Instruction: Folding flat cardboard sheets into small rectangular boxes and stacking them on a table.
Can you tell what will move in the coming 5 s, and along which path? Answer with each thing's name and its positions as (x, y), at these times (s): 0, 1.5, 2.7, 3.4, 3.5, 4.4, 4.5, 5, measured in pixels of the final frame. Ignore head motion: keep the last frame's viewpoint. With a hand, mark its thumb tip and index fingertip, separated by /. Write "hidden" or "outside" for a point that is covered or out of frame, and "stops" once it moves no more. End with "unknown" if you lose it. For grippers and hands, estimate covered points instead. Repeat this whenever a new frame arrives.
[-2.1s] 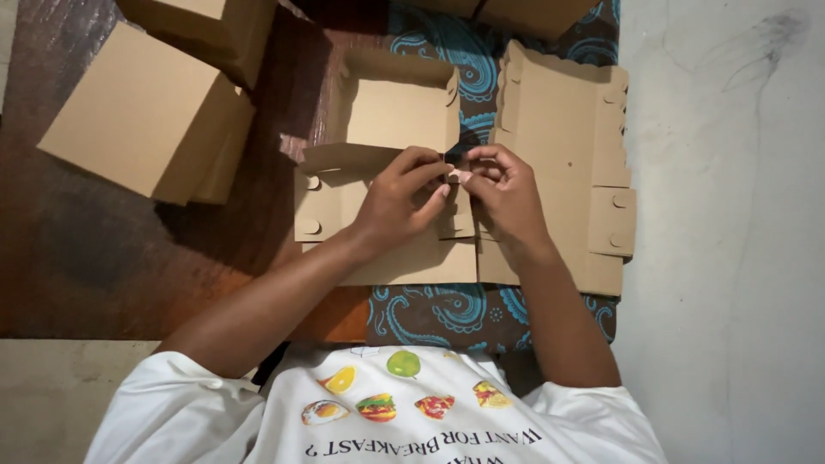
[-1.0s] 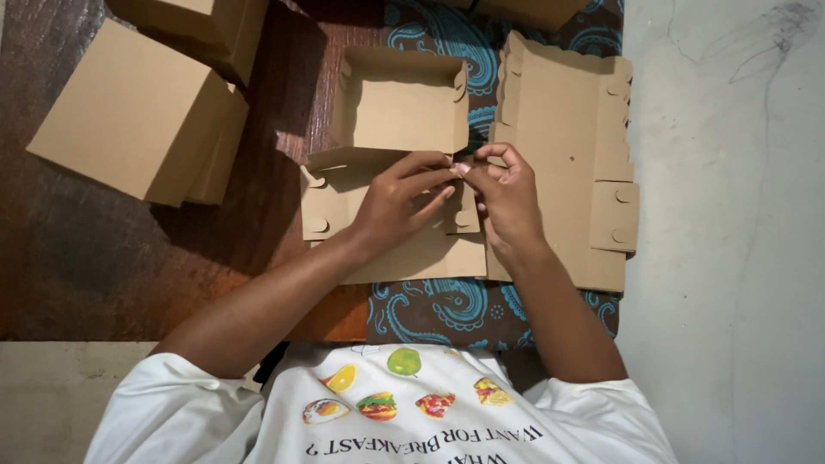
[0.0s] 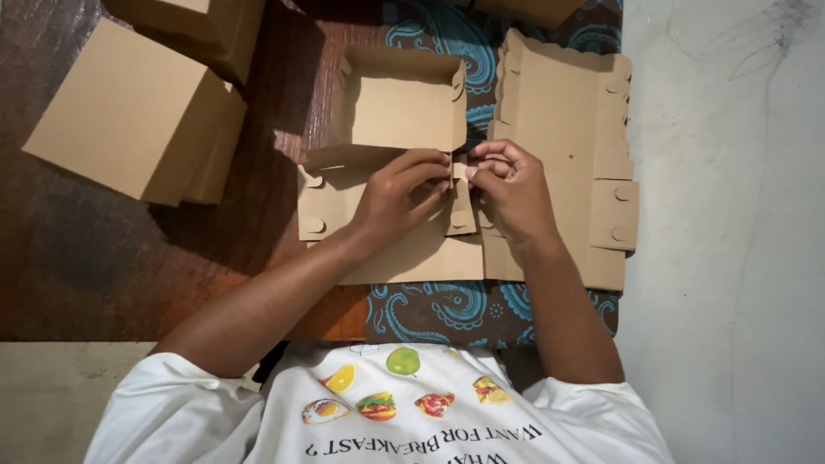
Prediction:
brown cardboard folding box with hinged lid: (393, 164) (391, 161) (393, 158) (399, 118) (399, 120) stops
left hand: (448, 185)/(451, 171) (446, 185)/(449, 172) (465, 227)/(442, 220) (455, 201)/(436, 186) (457, 202)/(438, 182) (452, 193)/(453, 174) (457, 201)/(453, 177) (469, 232)/(468, 217)
right hand: (469, 172)/(470, 153) (453, 172)/(457, 159) (457, 188)/(466, 139) (457, 170)/(468, 140) (456, 175)/(466, 148) (462, 180)/(467, 147) (466, 178)/(467, 145) (473, 175)/(466, 148)

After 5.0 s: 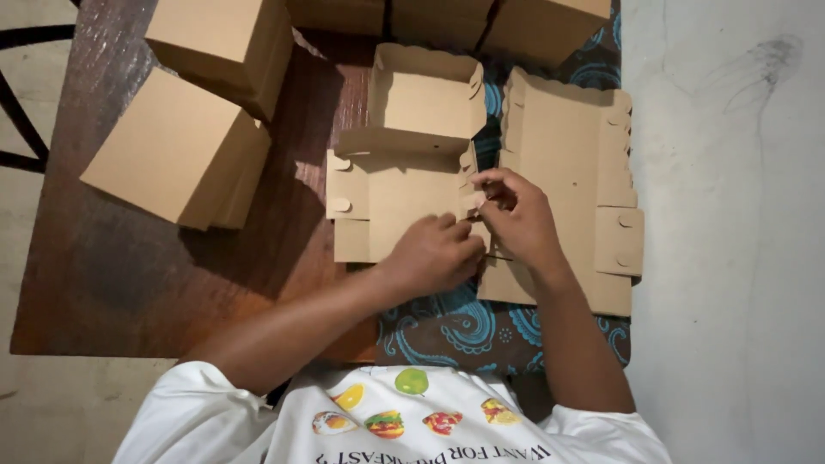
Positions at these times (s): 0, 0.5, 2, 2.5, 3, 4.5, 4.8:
brown cardboard folding box with hinged lid: (415, 153) (415, 147) (425, 140) (420, 135) (422, 138) (434, 150) (432, 148)
left hand: (476, 257)/(474, 242) (461, 232)/(445, 246) (466, 197)/(468, 191) (469, 202)/(464, 190) (471, 205)/(466, 191) (362, 157)/(342, 132) (368, 151)/(367, 137)
right hand: (479, 203)/(472, 178) (482, 196)/(476, 174) (472, 196)/(482, 169) (482, 190)/(487, 183) (481, 198)/(489, 179) (489, 207)/(479, 176) (489, 207)/(477, 179)

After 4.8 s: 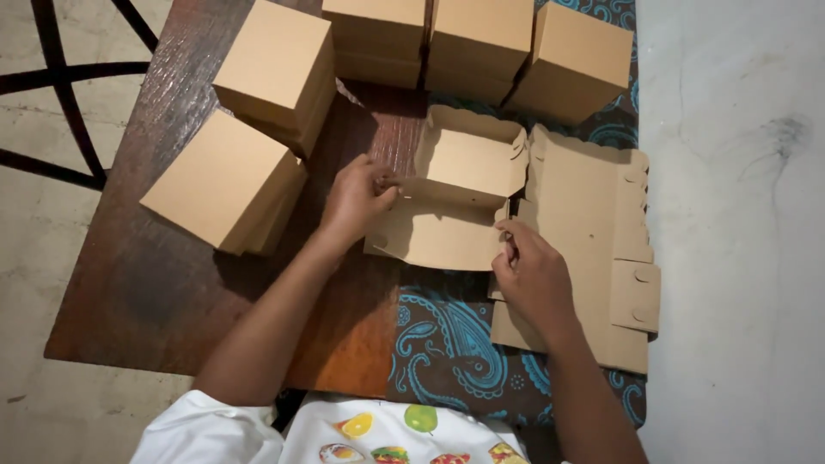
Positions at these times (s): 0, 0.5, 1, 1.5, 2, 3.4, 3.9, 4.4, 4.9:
left hand: (396, 193)/(396, 181) (406, 193)/(409, 186) (405, 195)/(413, 185) (407, 211)/(413, 188) (399, 190)/(400, 174) (414, 196)/(408, 173) (408, 188)/(405, 174) (405, 192)/(403, 184) (406, 189)/(406, 182)
right hand: (507, 255)/(497, 228) (493, 259)/(483, 236) (469, 231)/(464, 210) (421, 210)/(417, 188) (426, 209)/(422, 195) (418, 205)/(418, 183) stops

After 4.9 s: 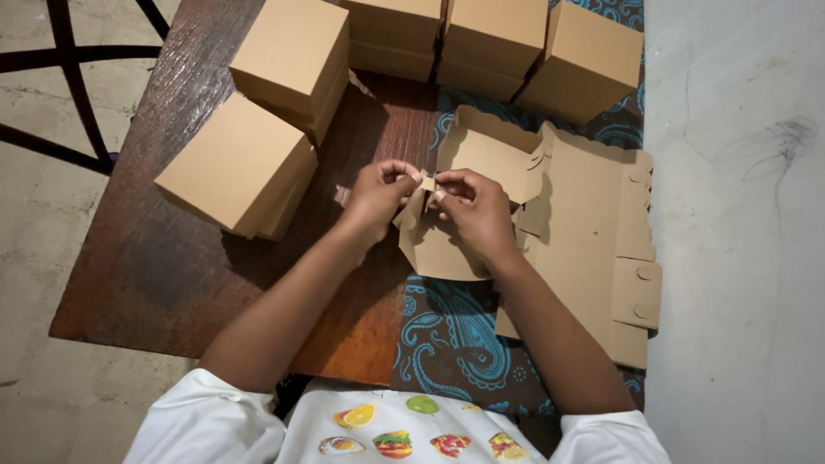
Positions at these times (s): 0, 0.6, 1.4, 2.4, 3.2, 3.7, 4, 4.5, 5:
left hand: (418, 180)/(418, 173) (430, 190)/(425, 189) (428, 208)/(407, 221) (410, 219)/(408, 210) (416, 215)/(420, 191) (422, 210)/(422, 193) stops
right hand: (435, 195)/(434, 175) (429, 200)/(427, 185) (421, 260)/(429, 257) (419, 238)/(425, 230) (422, 230)/(425, 216) (435, 222)/(428, 211) stops

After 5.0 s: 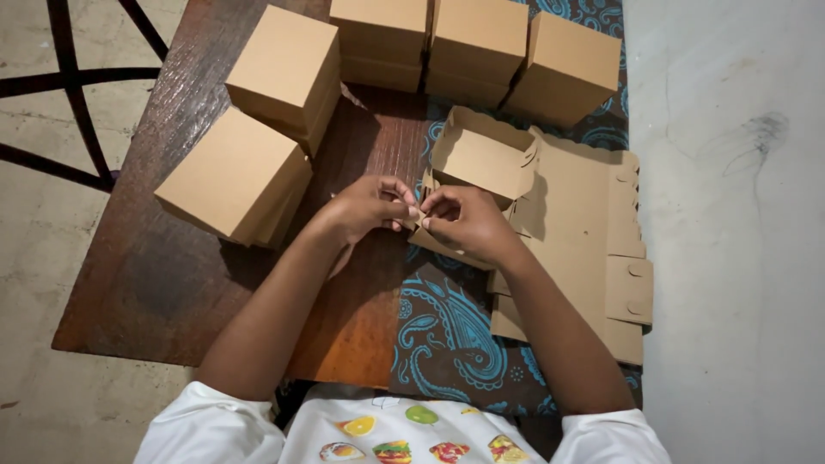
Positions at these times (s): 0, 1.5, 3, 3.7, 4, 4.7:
left hand: (414, 215)/(417, 201) (414, 207)/(410, 206) (430, 219)/(422, 220) (416, 169)/(399, 156) (413, 165)/(411, 140) (414, 191)/(410, 187)
right hand: (423, 226)/(419, 212) (425, 219)/(426, 213) (432, 217)/(424, 207) (537, 143)/(539, 129) (513, 164)/(526, 122) (503, 185)/(514, 148)

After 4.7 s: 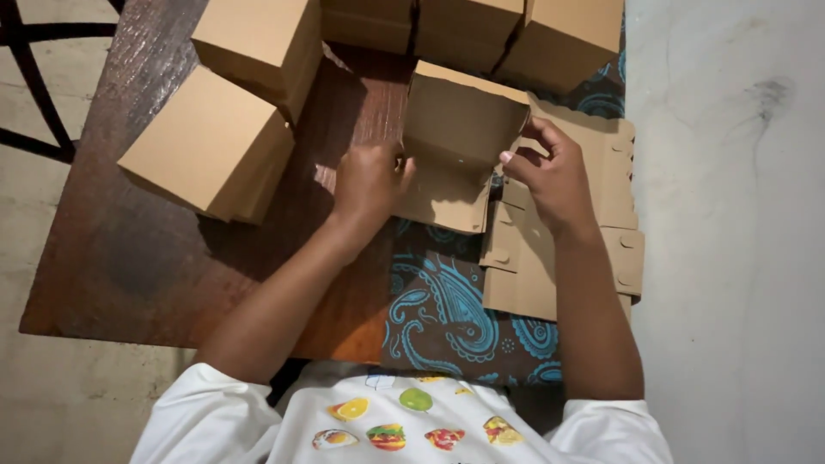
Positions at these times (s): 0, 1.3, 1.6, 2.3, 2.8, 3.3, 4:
brown cardboard folding box with hinged lid: (458, 151) (460, 172) (464, 171) (460, 172) (450, 174) (453, 172) (453, 150)
left hand: (403, 163)/(399, 159) (413, 200)/(424, 137) (413, 199)/(434, 137) (405, 206)/(438, 148) (427, 217)/(432, 156) (430, 214)/(433, 155) (428, 181)/(416, 122)
right hand: (498, 157)/(511, 117) (507, 192)/(502, 165) (506, 199)/(503, 160) (513, 206)/(495, 177) (485, 234)/(484, 188) (489, 209)/(493, 174) (497, 192)/(500, 155)

